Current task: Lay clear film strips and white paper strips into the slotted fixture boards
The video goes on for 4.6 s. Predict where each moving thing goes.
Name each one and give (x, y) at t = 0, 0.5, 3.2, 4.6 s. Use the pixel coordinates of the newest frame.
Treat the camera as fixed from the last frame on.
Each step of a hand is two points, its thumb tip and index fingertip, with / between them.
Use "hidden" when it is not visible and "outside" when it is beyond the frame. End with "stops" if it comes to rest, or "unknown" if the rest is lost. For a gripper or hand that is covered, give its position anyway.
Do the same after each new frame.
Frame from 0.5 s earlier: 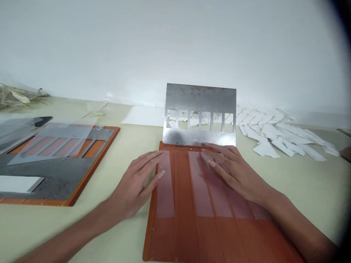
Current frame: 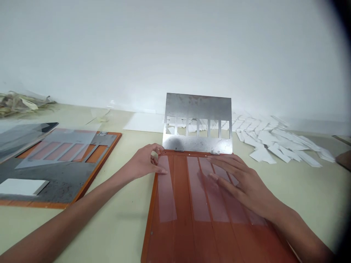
narrow clear film strip: (166, 188) (168, 184) (180, 200) (184, 193)
left hand: (168, 172)/(164, 154) (169, 170)/(166, 149) (189, 170)/(182, 176) (185, 180)/(186, 161)
right hand: (217, 176)/(208, 162) (238, 160)/(231, 152) (176, 246)/(182, 239) outside

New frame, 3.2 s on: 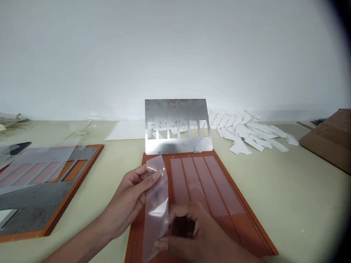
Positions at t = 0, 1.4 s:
narrow clear film strip: (156, 205) (166, 197)
left hand: (162, 174)/(160, 180) (168, 183)/(169, 164)
right hand: (152, 252)/(162, 244) outside

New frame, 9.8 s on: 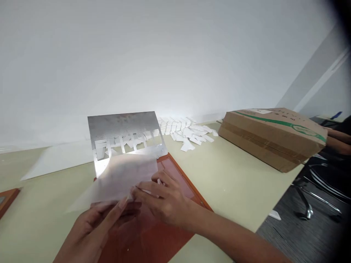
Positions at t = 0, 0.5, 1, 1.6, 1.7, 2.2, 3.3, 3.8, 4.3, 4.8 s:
large translucent film sheet: (120, 183) (97, 178) (121, 190) (124, 186) (121, 188) (110, 190) (98, 195) (103, 196) (109, 210) (112, 224)
right hand: (142, 193)/(133, 191) (138, 203)/(140, 174) (149, 189)/(140, 186) (144, 198)/(134, 192) (142, 200)/(132, 193) (138, 205)/(131, 199) (138, 213)/(129, 212) (138, 209)/(128, 212) (135, 209)/(130, 200) (131, 208)/(130, 202)

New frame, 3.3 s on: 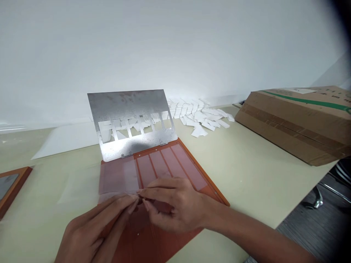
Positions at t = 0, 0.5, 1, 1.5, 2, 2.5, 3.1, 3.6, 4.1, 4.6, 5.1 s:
large translucent film sheet: (101, 183) (107, 184) (115, 198) (119, 213) (111, 228) (106, 233) (106, 233) (106, 232) (109, 235) (112, 238) (113, 238)
right hand: (148, 204)/(138, 203) (148, 200)/(137, 201) (144, 199)/(138, 189) (140, 198)/(139, 191) (145, 204)/(138, 207) (148, 206)/(144, 209) (147, 198)/(143, 212) (150, 188)/(148, 198) (147, 197)/(145, 204) (144, 198)/(144, 203) (143, 203)/(139, 199)

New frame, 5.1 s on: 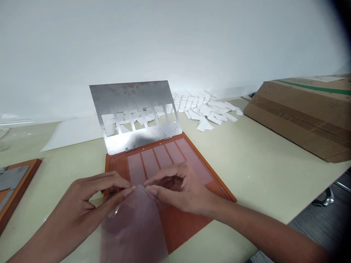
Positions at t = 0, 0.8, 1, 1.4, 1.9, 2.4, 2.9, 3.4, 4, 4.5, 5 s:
large translucent film sheet: (118, 230) (119, 231) (118, 231) (121, 231) (121, 232) (117, 239) (117, 235) (116, 240) (109, 240) (105, 238) (107, 242)
left hand: (131, 193)/(129, 197) (132, 191)/(129, 196) (132, 194)/(128, 198) (133, 196)/(128, 203) (127, 201)/(130, 196) (144, 210)/(145, 213) (137, 214)/(135, 211) (143, 209)/(143, 206) (140, 218)/(144, 209) (129, 221)/(128, 210) (128, 208)/(129, 200)
right hand: (147, 197)/(144, 193) (142, 208)/(143, 189) (143, 207)/(143, 190) (145, 205)/(145, 190) (146, 197)/(148, 187) (141, 201)/(150, 202) (147, 195)/(154, 202) (149, 203)/(155, 204) (146, 207)/(151, 210) (144, 214)/(143, 212) (141, 232)/(139, 211)

